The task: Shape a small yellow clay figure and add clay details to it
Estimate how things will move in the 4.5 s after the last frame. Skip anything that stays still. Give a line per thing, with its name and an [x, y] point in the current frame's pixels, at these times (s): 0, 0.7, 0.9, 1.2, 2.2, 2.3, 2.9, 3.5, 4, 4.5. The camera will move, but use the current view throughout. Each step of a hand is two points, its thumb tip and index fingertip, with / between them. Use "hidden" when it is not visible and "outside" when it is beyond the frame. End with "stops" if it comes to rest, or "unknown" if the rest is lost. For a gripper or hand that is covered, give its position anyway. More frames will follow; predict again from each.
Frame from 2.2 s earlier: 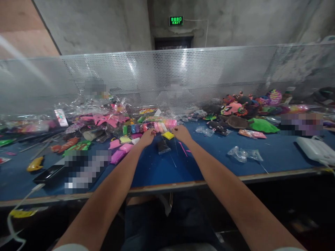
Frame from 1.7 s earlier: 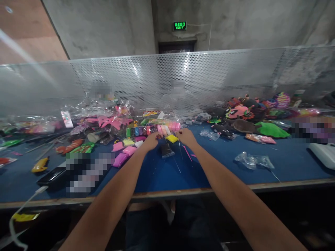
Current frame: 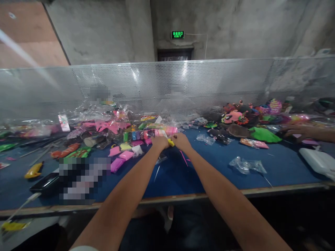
yellow clay packet: [171, 142] [182, 148] stops
thin metal wire: [158, 171] [157, 149] [151, 119] [162, 131] [168, 127] stops
left hand: [171, 145]/[169, 143] [161, 125]/[161, 124] [150, 118]/[151, 119] [144, 122]/[145, 122] [145, 124]/[147, 124] [145, 124]/[147, 123] [147, 123]/[148, 126] [152, 125]/[151, 130] [155, 128]/[152, 133] [153, 125]/[154, 128]
right hand: [172, 137]/[172, 142] [175, 128]/[171, 128] [173, 142]/[173, 145] [160, 138]/[159, 129] [188, 122]/[189, 125] [189, 122]/[189, 124] [190, 120]/[190, 123] [184, 125]/[183, 126] [178, 128]/[179, 130] [181, 125]/[181, 126]

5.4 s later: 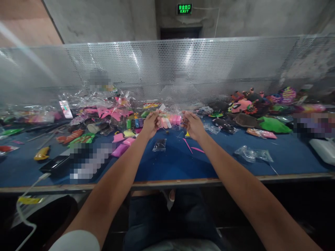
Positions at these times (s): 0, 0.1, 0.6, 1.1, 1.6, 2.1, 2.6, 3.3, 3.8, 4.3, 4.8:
left hand: [159, 109]/[161, 112] [159, 108]/[161, 111] [163, 111]/[165, 113] [169, 115]/[170, 115] [171, 116]/[170, 121] [167, 115]/[166, 119] [165, 111]/[167, 116] [157, 108]/[160, 112] [156, 109]/[159, 114] [170, 118]/[169, 115] [169, 116]/[169, 115]
right hand: [184, 111]/[182, 112] [185, 110]/[184, 112] [177, 116]/[174, 120] [172, 119]/[171, 121] [173, 119]/[173, 123] [172, 123]/[173, 125] [174, 121]/[174, 123] [177, 120]/[178, 122] [186, 109]/[185, 115] [185, 111]/[184, 115] [182, 112]/[180, 116]

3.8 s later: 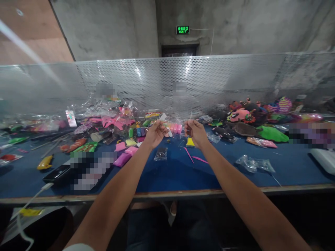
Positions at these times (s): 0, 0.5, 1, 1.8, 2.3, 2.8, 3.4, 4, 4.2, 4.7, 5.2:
thin metal wire: [175, 123] [177, 125] [176, 126] [170, 129] [167, 134] [171, 145] [172, 126] stops
left hand: [159, 119]/[161, 124] [171, 128]/[170, 125] [171, 127]/[170, 125] [157, 118]/[158, 119] [155, 117]/[157, 121] [159, 118]/[160, 121] [163, 121]/[164, 124] [166, 120]/[166, 124] [168, 121]/[164, 126] [171, 123]/[168, 127] [172, 121]/[169, 128]
right hand: [187, 120]/[186, 125] [186, 121]/[185, 125] [183, 123]/[181, 126] [179, 126]/[177, 135] [177, 146]/[179, 145] [180, 143]/[178, 143] [182, 128]/[178, 126] [181, 128]/[176, 127] [181, 128]/[176, 127] [176, 130]/[172, 128] [176, 128]/[172, 127]

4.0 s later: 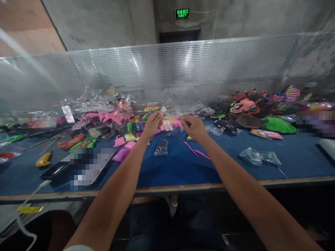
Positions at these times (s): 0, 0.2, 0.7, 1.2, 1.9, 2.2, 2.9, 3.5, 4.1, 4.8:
thin metal wire: [172, 118] [172, 118] [172, 120] [173, 118] [173, 115] [169, 113] [168, 113] [174, 114] [176, 116] [181, 119]
left hand: [165, 112]/[165, 117] [167, 114]/[164, 119] [171, 115]/[168, 120] [172, 113]/[169, 121] [173, 118]/[170, 122] [168, 115]/[168, 118] [167, 105]/[164, 114] [172, 111]/[171, 118] [176, 115]/[174, 120] [179, 119]/[181, 119]
right hand: [181, 121]/[176, 120] [181, 121]/[176, 120] [176, 122]/[172, 121] [176, 121]/[171, 120] [176, 115]/[178, 119] [176, 115]/[174, 120] [172, 117]/[166, 117] [176, 118]/[175, 116] [179, 119]/[181, 123] [184, 122]/[188, 130]

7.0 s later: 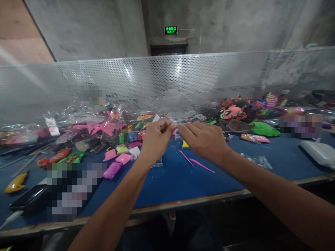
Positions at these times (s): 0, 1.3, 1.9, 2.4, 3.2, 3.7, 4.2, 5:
thin metal wire: [177, 126] [173, 147] [176, 146] [177, 135] [185, 154] [180, 147] [177, 138] [181, 157]
left hand: [177, 123]/[174, 134] [166, 144]/[170, 146] [169, 144]/[173, 149] [175, 130]/[171, 143] [174, 147]/[176, 151] [180, 145]/[176, 150] [173, 134]/[174, 130] [175, 156]/[176, 158]
right hand: [184, 129]/[180, 135] [178, 144]/[174, 151] [181, 147]/[182, 151] [186, 139]/[178, 143] [180, 155]/[185, 159] [182, 150]/[189, 156] [181, 142]/[184, 148] [184, 164]/[195, 167]

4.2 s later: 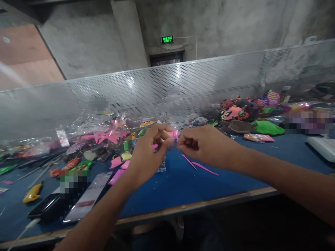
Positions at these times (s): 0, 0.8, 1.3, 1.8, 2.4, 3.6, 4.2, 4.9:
thin metal wire: [176, 143] [180, 161] [179, 161] [180, 157] [183, 171] [182, 159] [174, 138] [170, 142]
left hand: [171, 140]/[172, 136] [175, 160]/[175, 162] [176, 160]/[174, 167] [178, 155]/[175, 151] [177, 169]/[181, 172] [177, 159]/[180, 163] [171, 142]/[172, 141] [169, 141]/[170, 141]
right hand: [179, 147]/[183, 152] [184, 167]/[194, 169] [185, 165]/[183, 167] [182, 161]/[191, 167] [186, 174]/[196, 180] [188, 162]/[188, 164] [178, 137]/[179, 139] [171, 144]/[173, 142]

